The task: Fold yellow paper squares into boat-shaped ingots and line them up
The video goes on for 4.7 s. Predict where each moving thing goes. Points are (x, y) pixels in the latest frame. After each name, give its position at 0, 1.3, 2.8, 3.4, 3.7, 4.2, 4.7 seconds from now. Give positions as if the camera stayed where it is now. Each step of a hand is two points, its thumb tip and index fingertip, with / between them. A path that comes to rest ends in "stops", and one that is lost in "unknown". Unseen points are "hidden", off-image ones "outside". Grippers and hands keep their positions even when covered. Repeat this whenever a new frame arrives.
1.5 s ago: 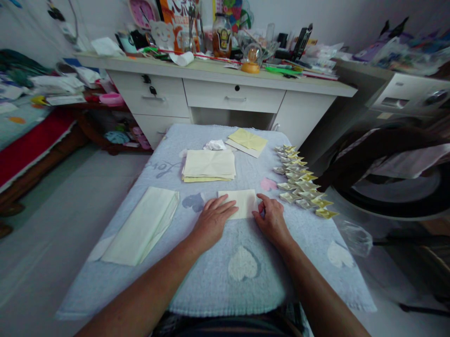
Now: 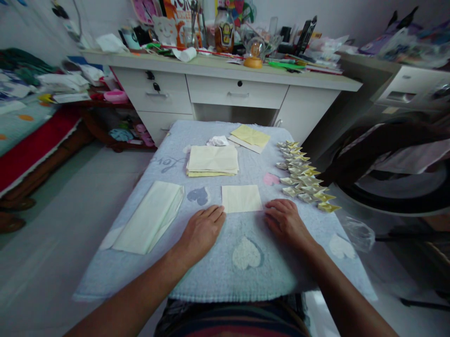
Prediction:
pale yellow paper sheet: (241, 198) (231, 191) (234, 197) stops
left hand: (218, 221)/(225, 217) (227, 197)/(227, 200) (222, 201)/(225, 194) (223, 207)/(226, 207) (221, 208)/(226, 209) (226, 209)/(226, 209) (225, 208)/(225, 209)
right hand: (266, 218)/(262, 214) (235, 217)/(230, 205) (237, 221)/(234, 220) (237, 220)/(236, 222) (237, 215)/(239, 217) (239, 209)/(244, 214) (241, 208)/(245, 213)

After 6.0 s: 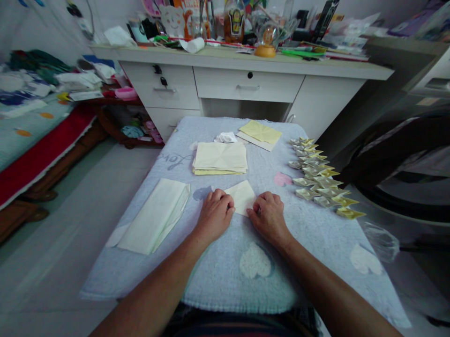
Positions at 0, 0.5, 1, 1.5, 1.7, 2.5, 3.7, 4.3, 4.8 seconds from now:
pale yellow paper sheet: (240, 198) (240, 196) (240, 196) (240, 196) (240, 197) (244, 200) (243, 195) (240, 202) (240, 209)
left hand: (232, 208)/(233, 208) (230, 208)/(231, 207) (229, 207)/(230, 205) (229, 209)/(230, 205) (229, 209)/(230, 205) (229, 209)/(229, 205) (231, 198)/(225, 181) (230, 199)/(229, 190) (231, 204)/(235, 193)
right hand: (250, 209)/(254, 211) (245, 214)/(237, 212) (244, 227)/(233, 213) (242, 228)/(231, 212) (242, 226)/(232, 212) (266, 234)/(258, 223) (249, 189)/(255, 189) (252, 193)/(251, 182) (246, 200)/(248, 182)

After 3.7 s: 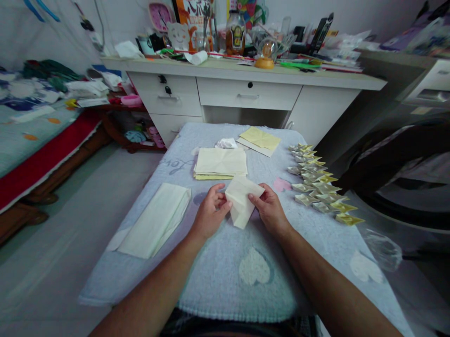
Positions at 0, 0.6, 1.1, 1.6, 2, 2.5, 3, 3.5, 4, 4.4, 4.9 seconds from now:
pale yellow paper sheet: (243, 199) (240, 207) (240, 214) stops
left hand: (231, 202)/(225, 186) (230, 203)/(230, 195) (231, 209)/(235, 198) (230, 212)/(240, 201) stops
right hand: (249, 194)/(255, 194) (251, 198)/(250, 187) (245, 205)/(248, 187) (247, 203)/(248, 195) (244, 204)/(250, 193) (248, 206)/(246, 205) (248, 215)/(242, 215) (248, 216)/(240, 214) (248, 209)/(245, 203) (250, 210)/(243, 210) (245, 211)/(243, 214)

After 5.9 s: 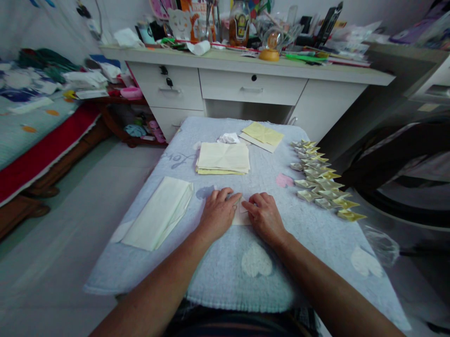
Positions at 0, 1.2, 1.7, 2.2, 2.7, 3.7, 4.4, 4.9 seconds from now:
right hand: (249, 209)/(242, 207) (248, 212)/(240, 207) (249, 212)/(241, 207) (250, 212)/(241, 208) (250, 212)/(241, 208) (255, 205)/(249, 196) (254, 208)/(243, 204) (251, 210)/(243, 207)

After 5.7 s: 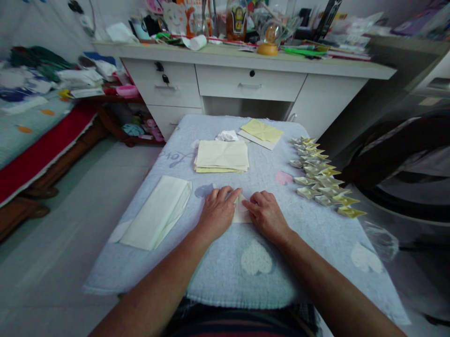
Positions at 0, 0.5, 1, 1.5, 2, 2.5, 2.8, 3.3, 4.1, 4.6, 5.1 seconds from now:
left hand: (233, 205)/(241, 190) (233, 205)/(241, 194) (234, 204)/(242, 195) (235, 204)/(242, 195) (235, 203)/(242, 194) (235, 204)/(242, 194) (235, 205)/(242, 194) (235, 206)/(242, 197) (234, 222)/(236, 212) (232, 215)/(237, 212) (234, 209)/(231, 214)
right hand: (250, 209)/(243, 207) (250, 211)/(242, 206) (249, 213)/(240, 208) (249, 214)/(240, 208) (248, 215)/(239, 209) (255, 221)/(247, 216) (265, 233)/(254, 222) (252, 218)/(251, 215) (244, 221)/(242, 211) (247, 213)/(244, 215) (246, 209)/(246, 210)

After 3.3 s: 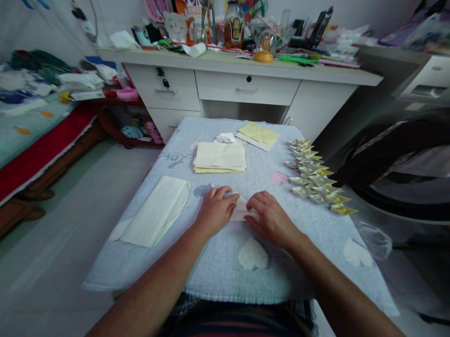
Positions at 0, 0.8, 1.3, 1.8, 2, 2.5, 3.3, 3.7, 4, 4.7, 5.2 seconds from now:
left hand: (232, 205)/(239, 196) (231, 220)/(233, 211) (230, 214)/(234, 211) (231, 208)/(228, 213) (230, 207)/(225, 210) (228, 207)/(222, 207) (219, 208)/(225, 209) (226, 209)/(223, 209) (220, 209)/(221, 206) (212, 210)/(222, 204) (229, 207)/(232, 192)
right hand: (249, 216)/(248, 213) (241, 220)/(239, 209) (244, 212)/(241, 214) (243, 208)/(243, 209) (243, 206)/(244, 208) (244, 204)/(249, 205) (236, 208)/(242, 207) (234, 209)/(244, 202) (247, 208)/(254, 194) (250, 207)/(254, 199) (247, 207)/(250, 203)

